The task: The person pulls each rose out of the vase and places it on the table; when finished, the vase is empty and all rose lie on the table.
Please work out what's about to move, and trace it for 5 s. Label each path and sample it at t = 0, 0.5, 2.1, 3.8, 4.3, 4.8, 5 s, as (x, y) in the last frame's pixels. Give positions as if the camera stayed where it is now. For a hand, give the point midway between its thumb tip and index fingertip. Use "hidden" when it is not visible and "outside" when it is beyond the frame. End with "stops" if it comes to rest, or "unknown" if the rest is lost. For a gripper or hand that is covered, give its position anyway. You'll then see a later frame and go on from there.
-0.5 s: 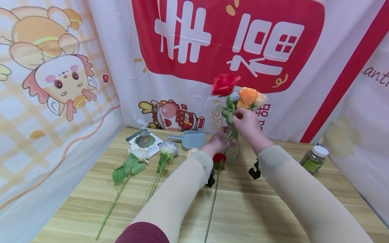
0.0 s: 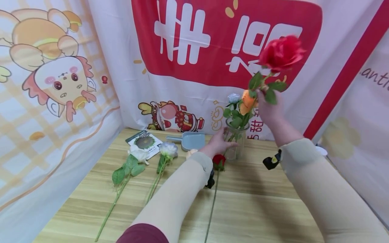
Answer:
red rose: (281, 55) (350, 9) (255, 153) stops
orange rose: (247, 102) (247, 102) (247, 102) (359, 38) (295, 132) (281, 162) (279, 161)
right hand: (254, 88) (299, 74) (266, 154) (321, 66) (297, 150) (289, 177) (287, 161)

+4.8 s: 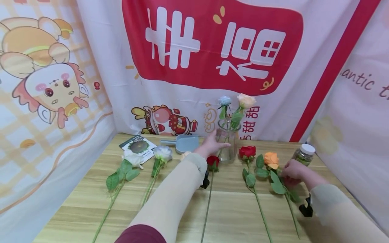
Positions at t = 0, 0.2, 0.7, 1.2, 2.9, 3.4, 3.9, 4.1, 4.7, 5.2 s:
pale peach rose: (246, 101) (246, 101) (246, 101) (246, 100) hidden (285, 161) stops
light blue rose: (225, 101) (225, 101) (225, 101) (225, 101) (225, 101) (225, 101) (225, 101) (225, 101) (218, 103) (217, 103)
right hand: (280, 175) (277, 159) (243, 121) (231, 114) unknown

